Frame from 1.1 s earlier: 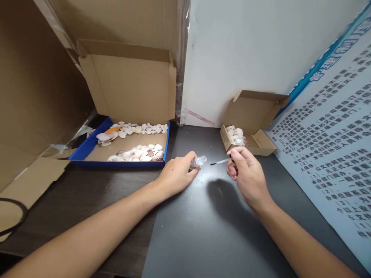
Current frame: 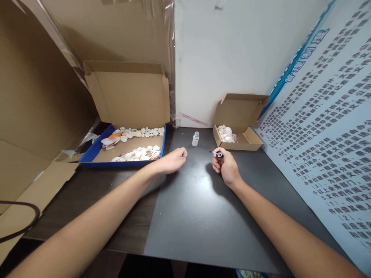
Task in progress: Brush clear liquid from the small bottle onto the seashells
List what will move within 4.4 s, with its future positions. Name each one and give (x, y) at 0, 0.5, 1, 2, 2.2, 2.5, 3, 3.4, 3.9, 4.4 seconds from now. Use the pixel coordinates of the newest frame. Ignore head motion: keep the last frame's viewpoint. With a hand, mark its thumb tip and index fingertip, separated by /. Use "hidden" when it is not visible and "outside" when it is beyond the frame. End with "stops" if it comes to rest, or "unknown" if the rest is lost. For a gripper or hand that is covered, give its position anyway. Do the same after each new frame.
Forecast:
black cap with brush: (217, 154) (205, 150) (200, 157) (197, 160) (199, 160) (197, 160) (197, 160) stops
small white seashell: hidden (184, 161) (178, 156) (183, 160) stops
left hand: (185, 160)/(187, 159) (189, 163)/(188, 162) (184, 157)/(179, 158) (188, 159)/(183, 161) stops
right hand: (219, 146)/(217, 156) (209, 149)/(207, 153) (204, 159)/(202, 156) (201, 165)/(198, 161) (203, 164)/(200, 160) (201, 164)/(198, 160) (202, 164)/(199, 159) (202, 163)/(201, 158) stops

